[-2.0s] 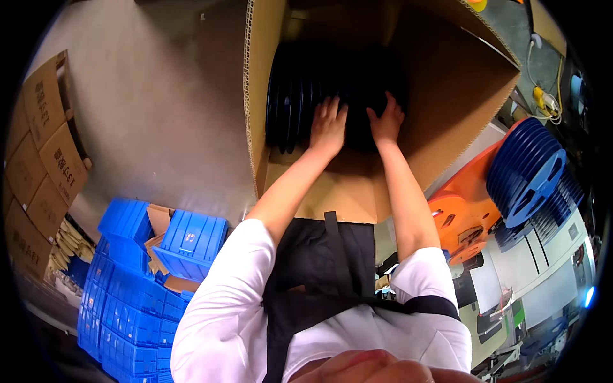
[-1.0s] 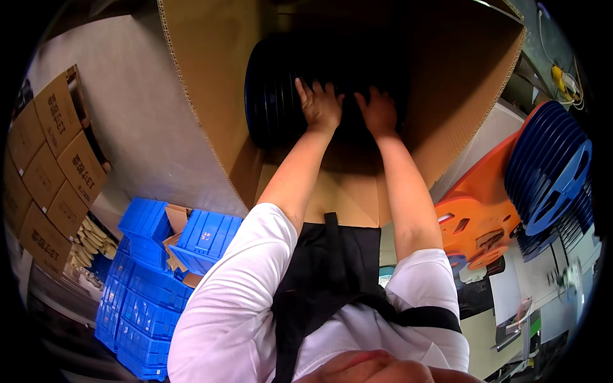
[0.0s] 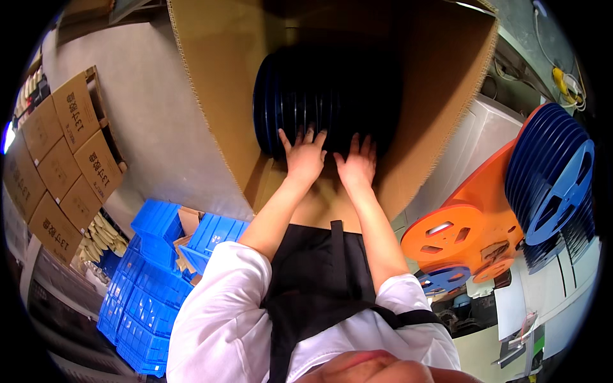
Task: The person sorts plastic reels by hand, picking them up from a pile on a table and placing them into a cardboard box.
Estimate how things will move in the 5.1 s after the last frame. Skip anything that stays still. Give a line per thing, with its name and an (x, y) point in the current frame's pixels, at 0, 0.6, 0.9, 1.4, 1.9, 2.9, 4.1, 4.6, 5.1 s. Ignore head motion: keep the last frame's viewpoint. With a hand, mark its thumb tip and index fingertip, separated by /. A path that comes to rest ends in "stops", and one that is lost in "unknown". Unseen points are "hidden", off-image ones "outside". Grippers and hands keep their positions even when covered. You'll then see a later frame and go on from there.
stack of blue plastic reels: (546, 172) (546, 172) (546, 172) (546, 172) (546, 172) (546, 172) (546, 172) (545, 152) (546, 183)
blue plastic reel: (561, 192) (561, 192) (561, 192) (561, 192) (561, 192) (561, 192) (561, 192) (553, 170) (561, 207)
left hand: (322, 153)/(322, 130) (330, 150)/(318, 128) (333, 156)/(322, 135) (299, 172)/(304, 151) (313, 136)/(305, 112) (354, 140)/(363, 116) (293, 200)/(291, 181) (314, 213)/(310, 195) (303, 206)/(302, 183)
right hand: (338, 156)/(356, 135) (321, 84)/(321, 65) (325, 73)/(325, 63) (305, 141)/(311, 118) (343, 141)/(360, 120) (381, 126)/(387, 115) (489, 205)/(516, 198) (487, 151)/(501, 138) (505, 193)/(511, 177)

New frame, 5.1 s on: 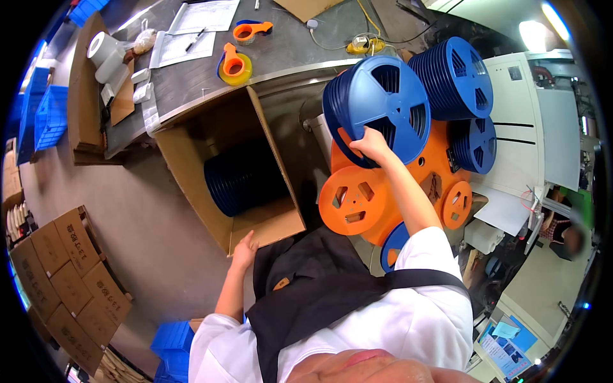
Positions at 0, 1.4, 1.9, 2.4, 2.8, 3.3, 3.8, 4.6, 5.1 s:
stack of blue plastic reels: (374, 112) (327, 255) (341, 262) (358, 255) (355, 252) (359, 256) (360, 262) (335, 258) (332, 254)
blue plastic reel: (393, 108) (316, 245) (310, 244) (245, 197) (232, 194) (239, 155) hidden hidden hidden
blue plastic reel: hidden hidden (333, 258) (351, 239) (347, 239) (352, 242) (353, 247) (329, 250) (323, 238)
left hand: (257, 244)/(251, 231) (254, 274)/(272, 254) (233, 263)/(242, 253) (210, 249)/(216, 234) (210, 241)/(213, 228) (241, 174)/(241, 166) (262, 166)/(249, 160) (257, 263)/(272, 263) (256, 258)/(269, 255)
right hand: (353, 145)/(357, 135) (401, 287)/(387, 274) (395, 258)/(378, 248) (403, 266)/(389, 259) (404, 264)/(391, 257) (402, 275)/(390, 266) (400, 283)/(389, 274) (410, 295)/(397, 288) (414, 267)/(397, 262)

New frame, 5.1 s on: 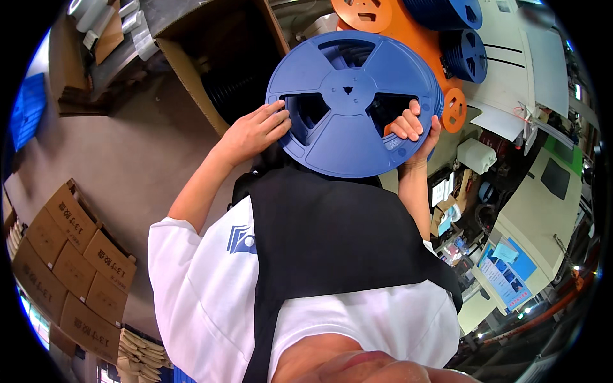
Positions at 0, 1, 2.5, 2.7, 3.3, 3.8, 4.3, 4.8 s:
stack of blue plastic reels: (358, 107) (362, 113) (385, 121) (387, 118) (380, 118) (380, 124) (385, 129) (378, 116)
blue plastic reel: (348, 91) (346, 104) (288, 46) (287, 51) (270, 62) (241, 55) hidden hidden
blue plastic reel: hidden hidden (369, 117) (372, 112) (367, 107) (368, 113) (376, 116) (364, 103)
left hand: (274, 131)/(289, 122) (322, 165)/(337, 138) (225, 113)/(233, 96) (225, 117)/(233, 101) (222, 120)/(227, 108) (240, 70)/(240, 66) (254, 34)/(259, 24) (60, 208)/outside
right hand: (438, 119)/(421, 115) (431, 128)/(415, 128) (409, 123)/(398, 121) (411, 123)/(401, 120) (413, 124)/(403, 120) (414, 135)/(404, 130) (415, 140)/(406, 135) (408, 126)/(397, 122)

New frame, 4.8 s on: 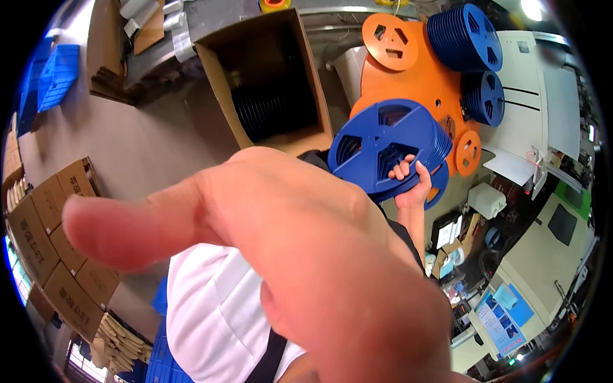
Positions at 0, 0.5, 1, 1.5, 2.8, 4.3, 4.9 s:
stack of blue plastic reels: (393, 152) (391, 155) (390, 154) (391, 155) (367, 182) (390, 145) (395, 130)
blue plastic reel: (381, 139) (381, 142) (379, 142) (380, 143) (358, 182) (389, 134) (375, 106)
left hand: (158, 144)/outside (116, 119)/outside (122, 132)/outside (100, 179)/outside (299, 76)/(294, 74) (300, 154)/(321, 130) (303, 146)/(317, 138)
right hand: (420, 165)/(410, 160) (421, 166)/(412, 160) (421, 165)/(412, 160) (422, 166)/(412, 162) (391, 216)/(379, 210) (452, 182)/(439, 180) (463, 150)/(441, 134)

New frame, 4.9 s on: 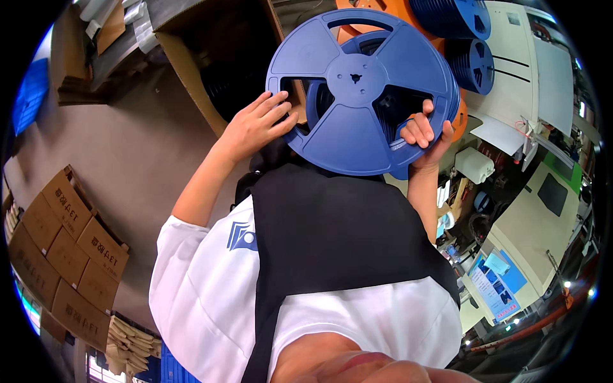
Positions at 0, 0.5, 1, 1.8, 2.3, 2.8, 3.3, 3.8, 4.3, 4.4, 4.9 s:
stack of blue plastic reels: (378, 103) (398, 119) (388, 114) (391, 125) (390, 110) (372, 100) (373, 114) (391, 127) (385, 122) stops
blue plastic reel: (355, 79) (297, 56) (278, 65) (247, 46) hidden hidden hidden hidden hidden hidden hidden
blue plastic reel: hidden (389, 109) (377, 104) (381, 114) (380, 98) (368, 86) (359, 87) (304, 71) (287, 69) (268, 69) (227, 56)
left hand: (279, 126)/(294, 116) (251, 122)/(253, 108) (244, 129)/(245, 115) (253, 64)/(251, 59) (279, 98)/(282, 71) (284, 123)/(304, 116) (279, 126)/(292, 116) (247, 128)/(251, 114) (237, 130)/(239, 117) (226, 132)/(227, 119) (230, 75)/(227, 69)
right hand: (452, 124)/(428, 107) (433, 118)/(416, 107) (429, 121)/(415, 113) (422, 138)/(412, 131) (443, 144)/(430, 134) (451, 145)/(436, 138) (452, 139)/(424, 114) (429, 129)/(410, 116) (423, 123)/(407, 114) (424, 125)/(407, 116) (421, 132)/(407, 124)

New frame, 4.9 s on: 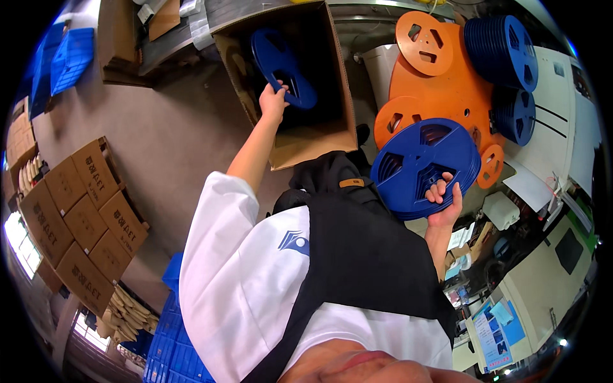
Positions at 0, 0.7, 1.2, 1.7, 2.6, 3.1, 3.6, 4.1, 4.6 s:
stack of blue plastic reels: (427, 170) (441, 164) (426, 149) (413, 159) (420, 162) (444, 168) (430, 168) (425, 170) (425, 171)
blue plastic reel: (420, 158) (436, 152) (425, 140) (406, 150) (420, 143) (368, 99) (346, 101) (278, 86) (300, 65)
left hand: (284, 90)/(282, 82) (332, 111)/(331, 83) (341, 153)/(360, 155) (407, 156)/(413, 111) (337, 187)/(360, 153) (302, 146)/(309, 134) (289, 149)/(294, 139) (276, 106)/(275, 100) (307, 81)/(298, 73)
right hand: (458, 185)/(446, 174) (489, 209)/(473, 191) (497, 200)/(478, 184) (487, 209)/(466, 201) (491, 204)/(473, 193) (474, 171)/(453, 156) (465, 175)/(450, 167) (445, 183)/(436, 173) (445, 195)/(437, 185)

